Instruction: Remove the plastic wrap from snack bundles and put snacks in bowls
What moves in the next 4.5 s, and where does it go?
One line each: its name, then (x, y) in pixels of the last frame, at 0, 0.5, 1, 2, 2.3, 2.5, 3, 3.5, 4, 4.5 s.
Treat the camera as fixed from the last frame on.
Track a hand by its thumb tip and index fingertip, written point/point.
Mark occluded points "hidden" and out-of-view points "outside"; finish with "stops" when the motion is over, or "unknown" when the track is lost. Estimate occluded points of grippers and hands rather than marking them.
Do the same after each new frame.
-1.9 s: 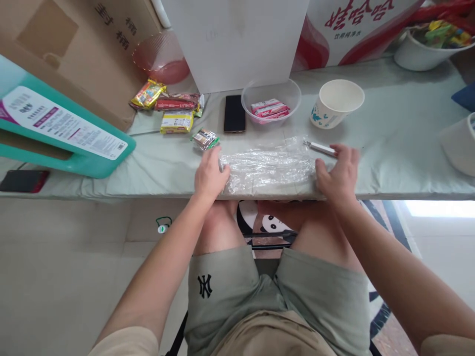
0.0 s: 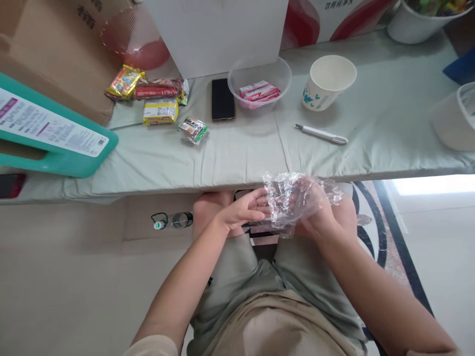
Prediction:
clear plastic wrap sheet: (293, 201) (274, 200) (286, 204) (280, 201) (270, 210) (271, 201) (280, 189) (288, 205) (281, 193) (293, 199)
left hand: (265, 215)/(273, 193) (265, 179)/(265, 174) (263, 195)/(264, 193) (263, 198)/(262, 193) (262, 196)/(264, 186) (261, 194)/(257, 192) (268, 194)/(251, 169) (266, 194)/(262, 194) (261, 192)/(259, 182) (286, 205)/(288, 193)
right hand: (296, 177)/(297, 184) (291, 191)/(290, 187) (303, 190)/(303, 179) (306, 196)/(309, 171) (275, 209)/(271, 201) (278, 198)/(279, 196) (287, 195)/(289, 194) (300, 195)/(299, 196) (282, 200)/(283, 191) (290, 204)/(287, 203)

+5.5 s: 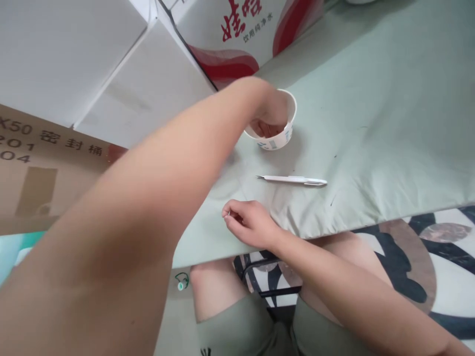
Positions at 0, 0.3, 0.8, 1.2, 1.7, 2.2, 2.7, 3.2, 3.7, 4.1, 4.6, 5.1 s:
clear plastic wrap sheet: (262, 181) (267, 137) hidden hidden hidden hidden hidden hidden hidden hidden hidden hidden
green and white snack packets: (170, 216) (170, 216) (170, 216) (170, 216) (170, 216) (170, 216) (170, 216) (160, 233) (175, 232) (159, 224) (151, 219) (138, 226)
clear plastic wrap sheet: (170, 216) (170, 216) (170, 216) (170, 216) (170, 216) (170, 216) (170, 216) (160, 233) (175, 232) (160, 226) (153, 221) (138, 227)
white utility knife: (292, 180) (292, 180) (292, 180) (292, 180) (292, 180) (292, 180) (292, 180) (292, 180) (282, 193) (288, 190) (167, 229) (176, 227)
left hand: (284, 118)/(281, 114) (238, 168)/(228, 184) (198, 246)/(202, 251) (198, 246)/(204, 247) (200, 246)/(204, 247) (198, 247)/(204, 247) (174, 239)/(180, 238) (139, 238)/(163, 223) (161, 233)/(177, 214) (141, 227)/(163, 206) (137, 215)/(149, 208) (121, 223)/(134, 215)
right hand: (226, 221)/(224, 224) (228, 222)/(226, 225) outside outside outside (240, 345)/(249, 345) (171, 259)/(180, 265) (247, 220)/(248, 204) (275, 204)/(278, 195) (274, 208)/(281, 199) (142, 238)/(165, 239) (158, 239)/(180, 239)

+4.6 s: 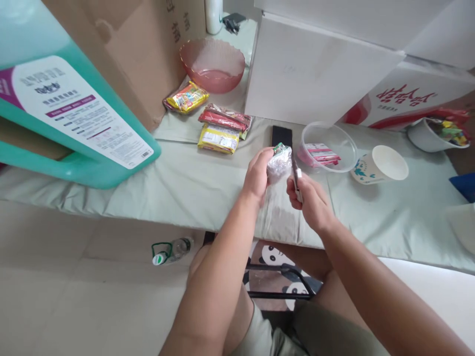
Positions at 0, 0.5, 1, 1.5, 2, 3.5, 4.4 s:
green and white snack packets: (279, 162) (270, 159) (285, 179) (282, 188) (280, 180) (281, 190) (293, 201)
clear plastic wrap sheet: (279, 164) (271, 160) (285, 182) (282, 192) (288, 192) (294, 201) (299, 210)
white utility knife: (297, 182) (287, 185) (338, 210) (349, 222) stops
left hand: (273, 148)/(279, 150) (265, 143)/(267, 144) (282, 164)/(280, 164) (285, 177)/(285, 173) (280, 168)/(278, 168) (278, 169)/(265, 148) (289, 174)/(274, 185)
right hand: (296, 175)/(291, 190) (283, 185)/(281, 198) (324, 207)/(323, 195) (293, 191)/(292, 193) (303, 206)/(306, 197) (315, 208)/(326, 198) (316, 195)/(316, 190)

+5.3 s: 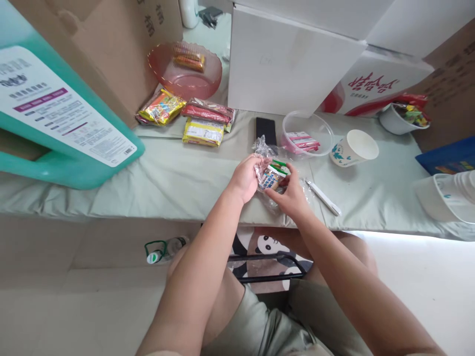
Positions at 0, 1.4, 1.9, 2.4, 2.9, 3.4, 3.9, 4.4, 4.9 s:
green and white snack packets: (274, 176) (341, 136) (301, 128) stops
clear plastic wrap sheet: (267, 173) (273, 179) (270, 189) (275, 190) (286, 190) (282, 180) (275, 169) (275, 179) (269, 183)
left hand: (263, 161)/(262, 160) (249, 161)/(249, 162) (243, 162)/(240, 167) (251, 153)/(248, 161) (269, 178)/(262, 151) (261, 185)/(254, 145) (238, 154)/(230, 146) (240, 155)/(240, 157) (231, 145)/(231, 153)
right hand: (264, 190)/(283, 164) (337, 144)/(361, 121) (282, 180)/(281, 173) (310, 177)/(308, 182) (328, 176)/(321, 183) (328, 175)/(321, 183) (333, 180)/(320, 178) (315, 178)/(312, 183) (319, 176)/(314, 182)

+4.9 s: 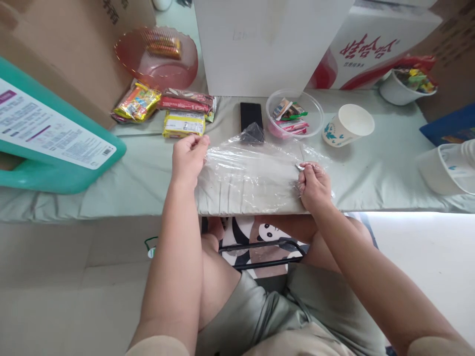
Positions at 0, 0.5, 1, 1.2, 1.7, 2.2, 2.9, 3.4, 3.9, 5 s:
clear plastic wrap sheet: (252, 172) (255, 181) (256, 177) (253, 169) (285, 185) (290, 182) (291, 192) (284, 190) (287, 192) (281, 212)
left hand: (208, 137)/(210, 145) (215, 165)/(197, 173) (211, 157)/(197, 153) (215, 161)/(206, 147) (252, 196)/(249, 185) (248, 193)/(246, 192) (268, 210)/(262, 183) (254, 171)/(249, 182) (249, 181)/(244, 163) (272, 169)/(276, 183)
right hand: (304, 160)/(301, 167) (303, 162)/(309, 163) (302, 166)/(311, 161) (305, 173)/(317, 165) (320, 191)/(344, 158) (332, 208)/(330, 211) (336, 211)/(333, 217) (329, 201)/(325, 197) (330, 205)/(343, 193) (296, 199)/(293, 200)

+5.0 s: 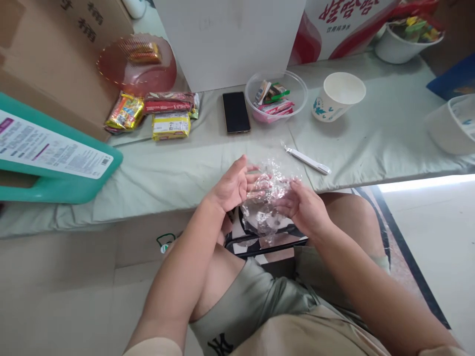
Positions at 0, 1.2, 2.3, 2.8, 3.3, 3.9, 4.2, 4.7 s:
clear plastic wrap sheet: (269, 196) (269, 193) (268, 189) (272, 196) (276, 208) (276, 186) (267, 153) (254, 133)
left hand: (249, 154)/(262, 168) (250, 171)/(258, 186) (255, 180)/(256, 173) (262, 187)/(263, 186) (262, 206)/(262, 198) (288, 197)/(289, 172) (270, 156)/(272, 156) (254, 131)/(247, 133)
right hand: (284, 181)/(282, 183) (301, 182)/(298, 179) (285, 178)/(276, 184) (285, 184)/(285, 186) (297, 187)/(294, 182) (273, 201)/(268, 195) (282, 155)/(277, 154) (278, 154)/(281, 165)

